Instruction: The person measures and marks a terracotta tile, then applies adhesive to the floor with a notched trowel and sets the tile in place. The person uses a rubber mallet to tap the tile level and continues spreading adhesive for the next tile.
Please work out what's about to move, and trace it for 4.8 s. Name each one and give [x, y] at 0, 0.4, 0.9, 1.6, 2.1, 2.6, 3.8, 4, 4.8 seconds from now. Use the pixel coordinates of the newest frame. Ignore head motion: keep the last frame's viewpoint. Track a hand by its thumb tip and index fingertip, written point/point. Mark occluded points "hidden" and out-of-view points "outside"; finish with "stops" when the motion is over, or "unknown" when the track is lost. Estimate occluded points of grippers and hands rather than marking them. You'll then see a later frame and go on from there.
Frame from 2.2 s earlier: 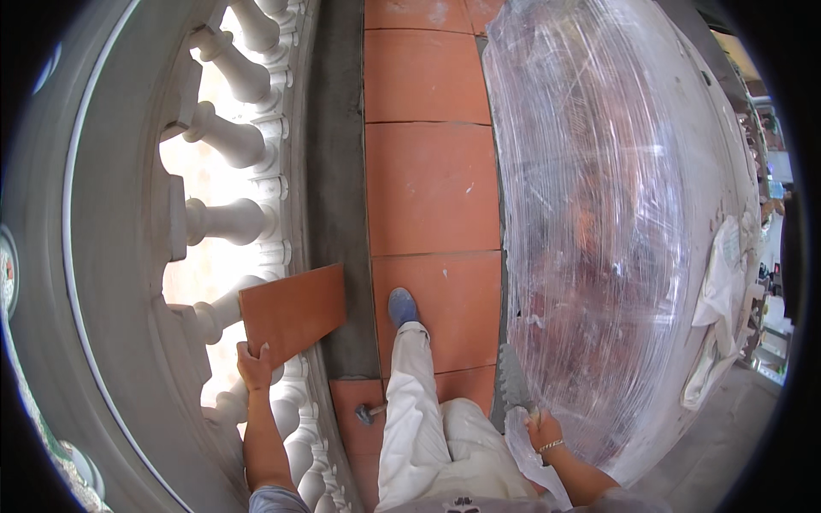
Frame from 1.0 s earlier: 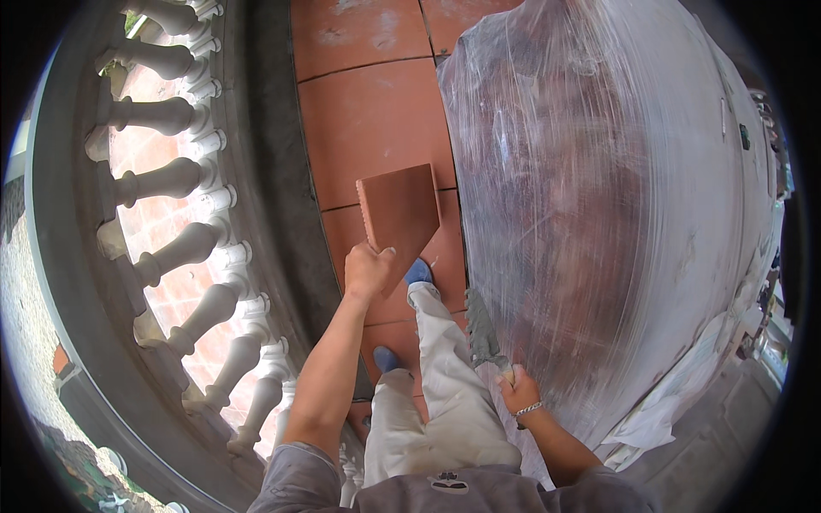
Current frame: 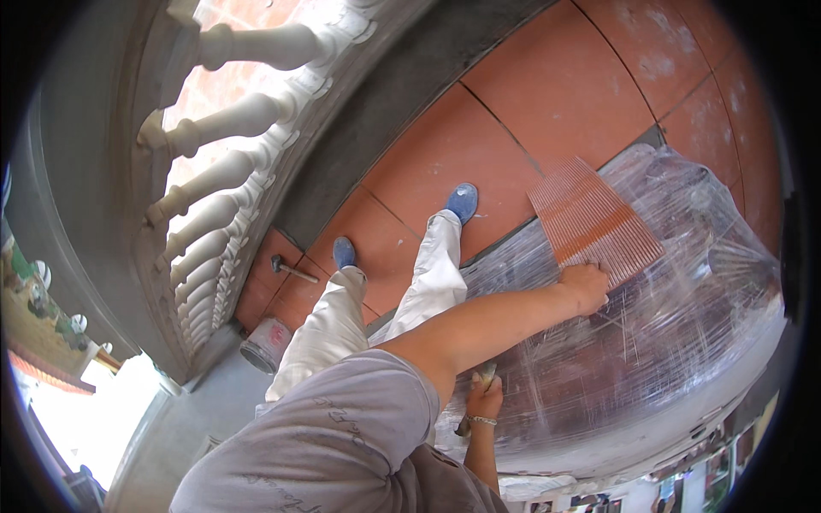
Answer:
notched trowel: [486, 373] [484, 318] [341, 326] [260, 285] [253, 344] [234, 328] [243, 330] [244, 328] [274, 250]
white bucket of tile adhesive: [266, 345] [266, 345] [266, 345] [266, 345] [266, 345] [266, 345] [258, 356] [251, 358] [273, 361]
left hand: [599, 296]/[597, 264] [379, 294]/[374, 279] [286, 405]/[305, 409] [340, 429]/[363, 420] [323, 426]/[340, 425] [298, 409]/[308, 405] [257, 378]/[262, 373] [250, 374]/[255, 372] [265, 400]/[269, 399]
right hand: [475, 375]/[480, 382] [462, 376]/[483, 371] [367, 395]/[377, 375] [343, 364]/[339, 336] [308, 396]/[303, 376] [254, 362]/[249, 345] [242, 369]/[236, 365] [245, 366]/[239, 361] [285, 291]/[279, 280]

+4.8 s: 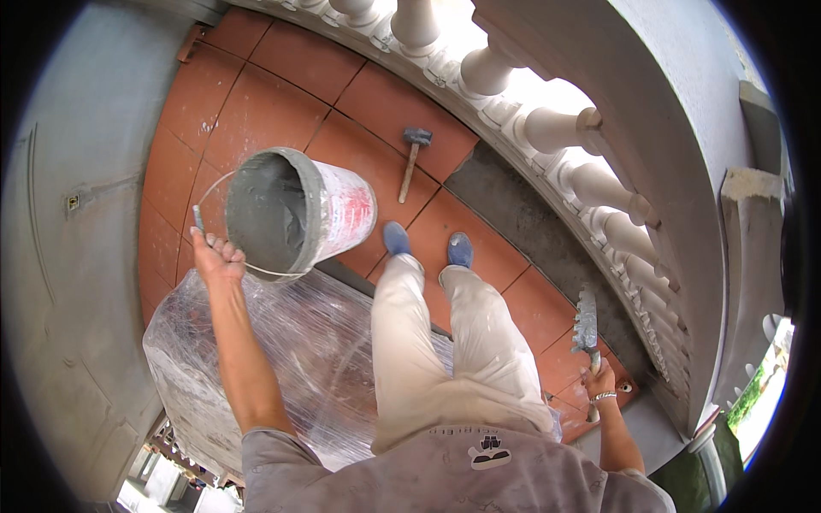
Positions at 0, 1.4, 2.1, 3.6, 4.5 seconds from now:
notched trowel: [585, 324] [546, 361] [489, 208] [495, 196] [518, 222]
white bucket of tile adhesive: [295, 212] [338, 231] stops
left hand: [190, 227]/[208, 246] [521, 433]/[528, 413] [431, 215]/[424, 209] [418, 231]/[401, 222] [406, 239]/[398, 219]
right hand: [581, 370]/[590, 369] [553, 405]/[560, 396] [499, 237]/[507, 238] [499, 230]/[504, 231] [510, 254]/[516, 251]

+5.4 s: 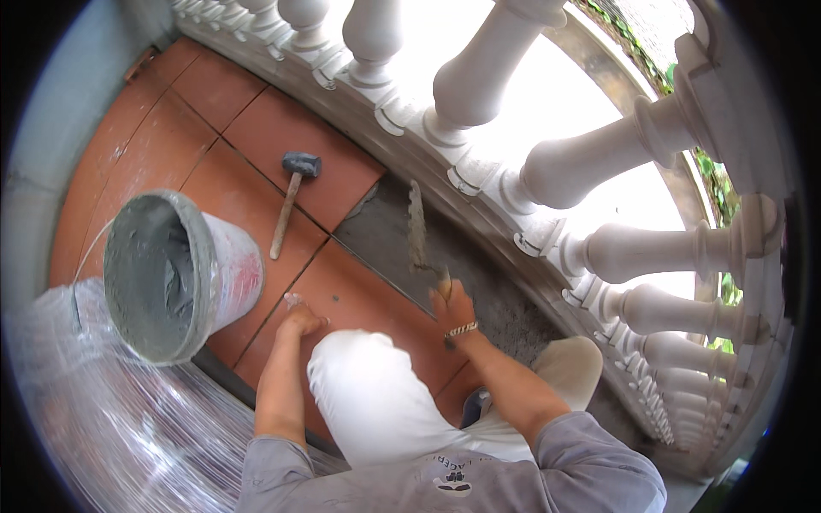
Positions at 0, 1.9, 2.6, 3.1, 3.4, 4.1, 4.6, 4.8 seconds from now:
notched trowel: [418, 233] [305, 250] [291, 282] [280, 320] [278, 332] [416, 250] [412, 227] [416, 231]
white bucket of tile adhesive: [180, 276] [263, 307] [270, 309] [273, 312] [271, 304] [243, 308] stops
left hand: [325, 321]/[294, 295] [269, 399]/[213, 370] [273, 402]/[216, 372] [276, 402]/[219, 373] [276, 397]/[218, 368] [242, 402]/[198, 378] stops
right hand: [429, 291]/[444, 291] [269, 287]/[261, 273] [304, 286]/[305, 277] [297, 330]/[300, 316] [300, 348]/[300, 333] [472, 309]/[468, 288] [436, 255]/[443, 250] [440, 262]/[445, 255]

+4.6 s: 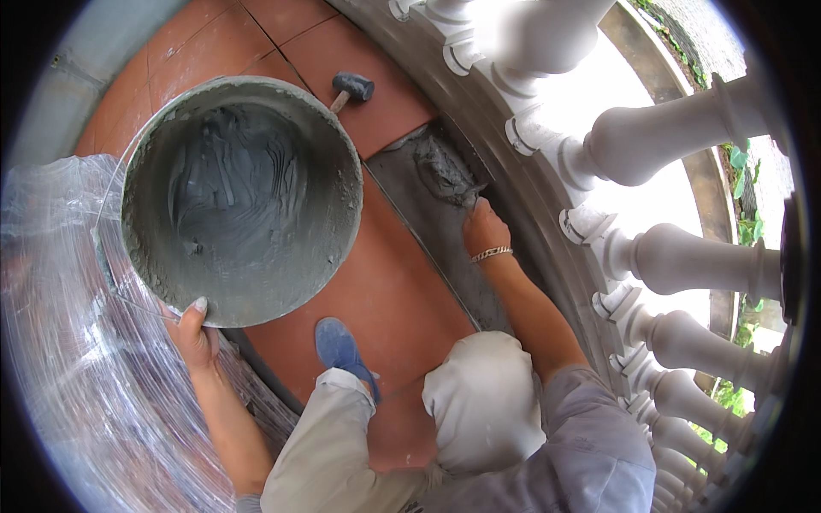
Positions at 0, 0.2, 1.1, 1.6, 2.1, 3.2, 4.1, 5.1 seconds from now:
notched trowel: [452, 180] [454, 186] [453, 207] [456, 219] [447, 181] [430, 194] [310, 156] [385, 210]
white bucket of tile adhesive: [241, 201] [245, 200] [230, 197] [235, 198] [237, 199] [250, 199] [258, 201] [266, 190]
left hand: [200, 305]/[172, 267] [200, 304]/[170, 267] [189, 298]/[166, 265] [192, 301]/[167, 263] [195, 303]/[169, 266] [207, 304]/[171, 269] [253, 297]/[198, 254] [228, 293]/[184, 253]
right hand: [469, 217]/[478, 214] [471, 226]/[478, 222] [491, 255]/[489, 246] [487, 265]/[488, 260] [466, 220]/[467, 219] [448, 222]/[453, 219] [331, 181]/[334, 180] [461, 282]/[462, 267]

